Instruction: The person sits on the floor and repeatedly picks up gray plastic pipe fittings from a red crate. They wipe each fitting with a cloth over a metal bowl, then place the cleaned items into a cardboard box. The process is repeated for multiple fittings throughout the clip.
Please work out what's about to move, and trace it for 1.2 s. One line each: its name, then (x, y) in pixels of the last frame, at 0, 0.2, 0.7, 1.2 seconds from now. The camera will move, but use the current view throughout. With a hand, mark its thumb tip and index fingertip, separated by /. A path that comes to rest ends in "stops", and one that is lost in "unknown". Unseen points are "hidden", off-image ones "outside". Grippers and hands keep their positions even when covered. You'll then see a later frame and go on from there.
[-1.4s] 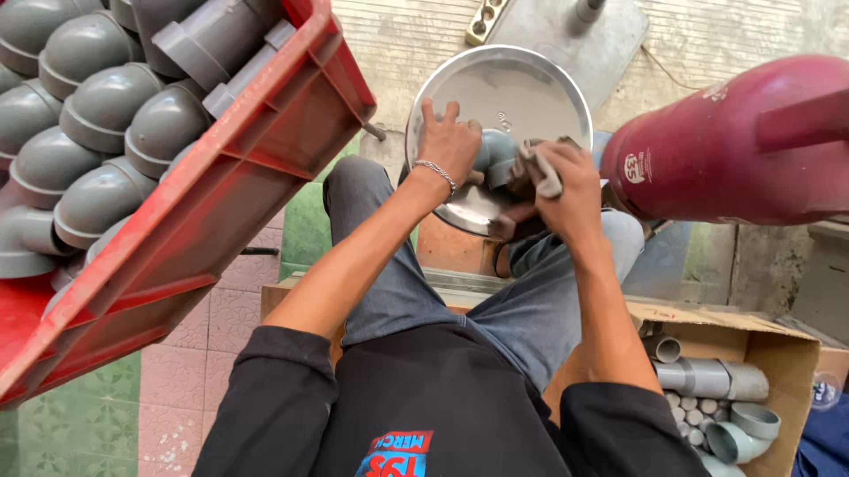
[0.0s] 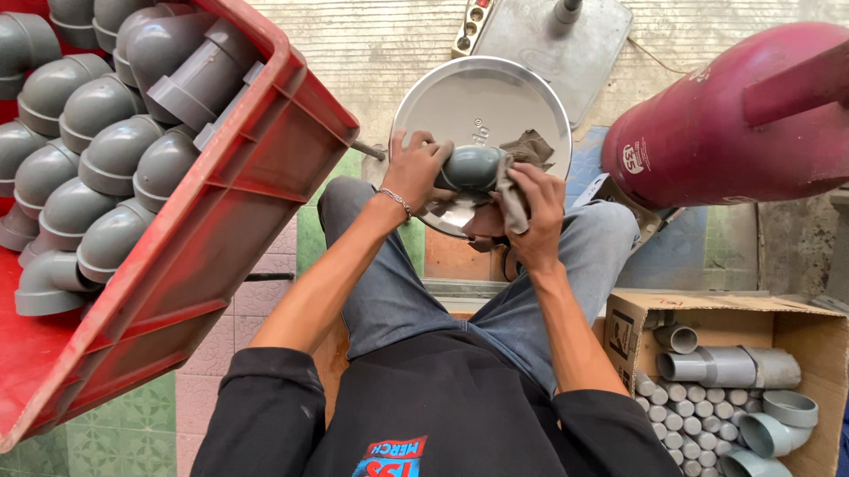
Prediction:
gray-brown wiping cloth: (513, 188) (505, 189) (507, 181) (504, 167)
right hand: (499, 188)/(511, 170) (495, 176)/(491, 158) (509, 162)/(498, 138) (496, 143)/(502, 118)

